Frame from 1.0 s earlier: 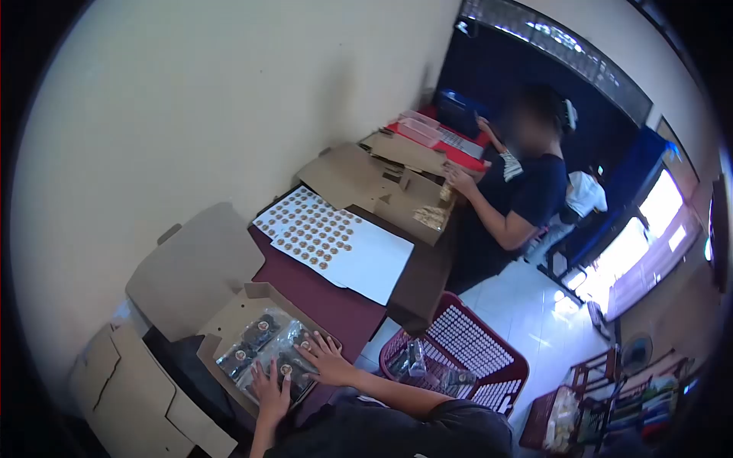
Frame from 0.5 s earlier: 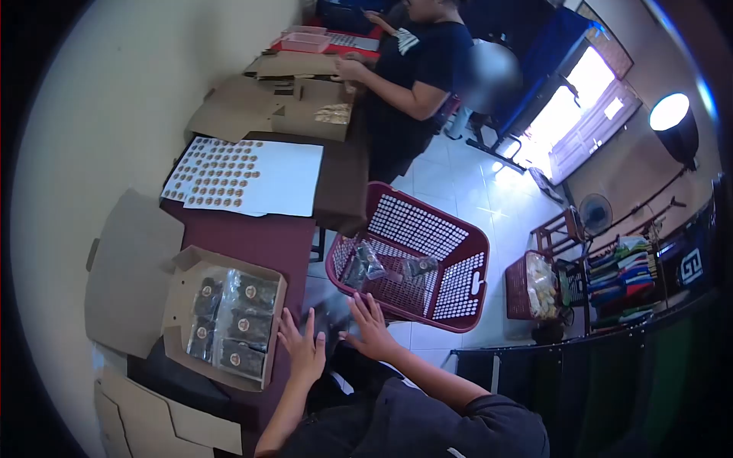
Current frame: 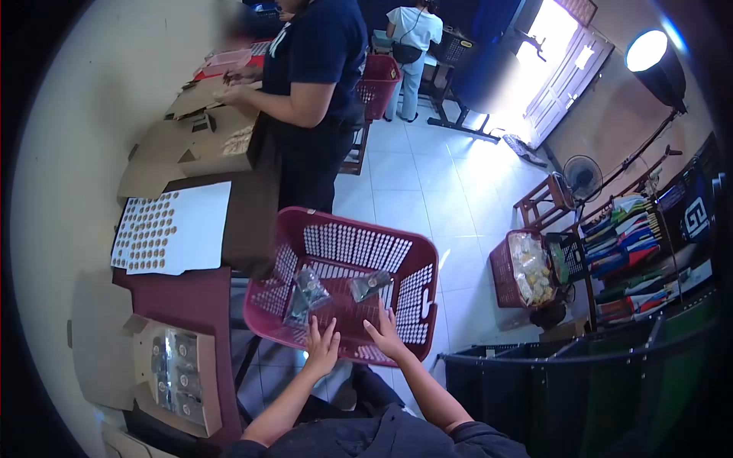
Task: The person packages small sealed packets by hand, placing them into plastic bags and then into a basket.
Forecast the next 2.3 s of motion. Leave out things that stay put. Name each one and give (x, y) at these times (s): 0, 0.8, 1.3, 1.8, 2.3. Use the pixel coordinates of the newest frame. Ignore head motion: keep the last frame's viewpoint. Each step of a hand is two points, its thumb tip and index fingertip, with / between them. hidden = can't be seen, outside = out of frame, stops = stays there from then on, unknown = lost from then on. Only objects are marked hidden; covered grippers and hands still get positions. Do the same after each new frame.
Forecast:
clear bag of dark packets with round sticker: (371, 285) (368, 285) (342, 283) (201, 370) (161, 447)
left hand: (339, 336)/(333, 321) (355, 294)/(349, 298) (336, 293)/(329, 290) (200, 380)/(181, 364) (167, 453)/(162, 445)
right hand: (364, 325)/(382, 302) (372, 280)/(387, 276) (363, 279)/(359, 277) (238, 379)/(226, 360) (166, 440)/(162, 427)

